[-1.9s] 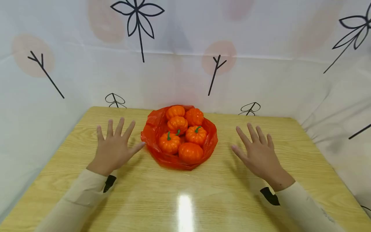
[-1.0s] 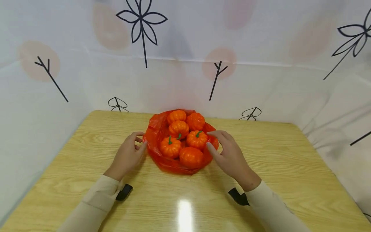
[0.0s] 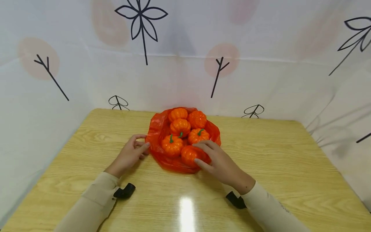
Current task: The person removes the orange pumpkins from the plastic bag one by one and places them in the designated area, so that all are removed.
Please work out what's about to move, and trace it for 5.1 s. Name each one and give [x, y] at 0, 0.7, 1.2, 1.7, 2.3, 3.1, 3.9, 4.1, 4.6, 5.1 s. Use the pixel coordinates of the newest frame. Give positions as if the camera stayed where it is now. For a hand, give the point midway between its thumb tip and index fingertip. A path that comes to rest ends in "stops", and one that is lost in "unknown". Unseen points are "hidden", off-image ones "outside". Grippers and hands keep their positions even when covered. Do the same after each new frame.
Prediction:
small orange pumpkin: [193, 155] [193, 155] [193, 155] [193, 155] [193, 156] [193, 156] [195, 151] [195, 150] [197, 146] [202, 141]
left hand: [153, 140] [154, 145] [154, 147] stops
right hand: [198, 155] [197, 157] [197, 158] [197, 159] [197, 156] [196, 160] [199, 157] [200, 155] [201, 151] [207, 145]

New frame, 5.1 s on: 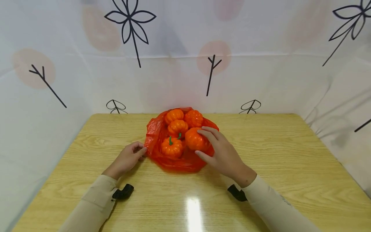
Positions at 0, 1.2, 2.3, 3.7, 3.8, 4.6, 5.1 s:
small orange pumpkin: [197, 139] [216, 126] [228, 125] [235, 131] [236, 131] [232, 134] [233, 133]
right hand: [202, 143] [222, 127] [235, 124] [246, 123] [248, 123] [247, 128] [252, 123]

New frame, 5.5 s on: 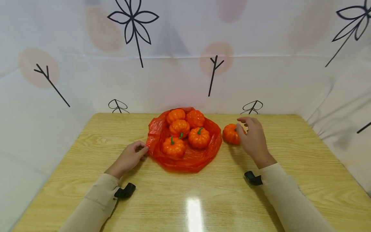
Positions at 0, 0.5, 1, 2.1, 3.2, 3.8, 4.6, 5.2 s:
small orange pumpkin: [199, 138] [199, 138] [199, 138] [198, 139] [198, 142] [199, 143] [203, 141] [211, 134]
right hand: [243, 122] [225, 130] [211, 132] [200, 143] [201, 145] [201, 146] [206, 144] [216, 139]

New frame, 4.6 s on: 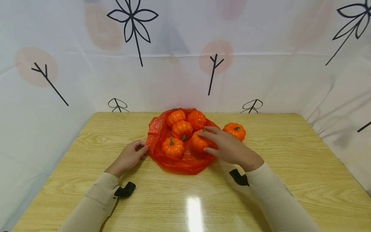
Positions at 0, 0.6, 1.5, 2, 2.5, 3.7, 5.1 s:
small orange pumpkin: [203, 140] [211, 134] [234, 124] [240, 119] [249, 116] [255, 126] [253, 129]
right hand: [206, 144] [216, 138] [238, 127] [245, 122] [254, 117] [259, 125] [257, 128]

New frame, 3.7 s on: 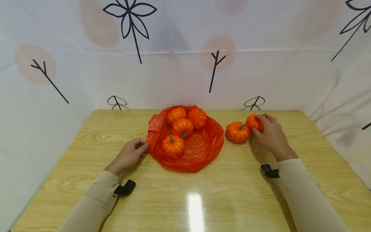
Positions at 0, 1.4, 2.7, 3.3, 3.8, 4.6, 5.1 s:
right hand: [261, 123] [259, 126] [229, 126] [208, 132] [193, 136] [176, 148] [176, 152]

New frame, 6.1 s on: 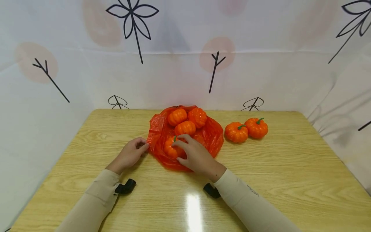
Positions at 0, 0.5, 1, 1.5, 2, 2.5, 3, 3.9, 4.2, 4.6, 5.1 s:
small orange pumpkin: [175, 147] [175, 147] [175, 146] [175, 147] [176, 147] [176, 146] [177, 146] [191, 141] [198, 135] [214, 126] [230, 118]
right hand: [179, 154] [179, 154] [178, 152] [178, 152] [177, 152] [178, 152] [182, 150] [196, 146] [203, 141] [219, 131] [235, 122]

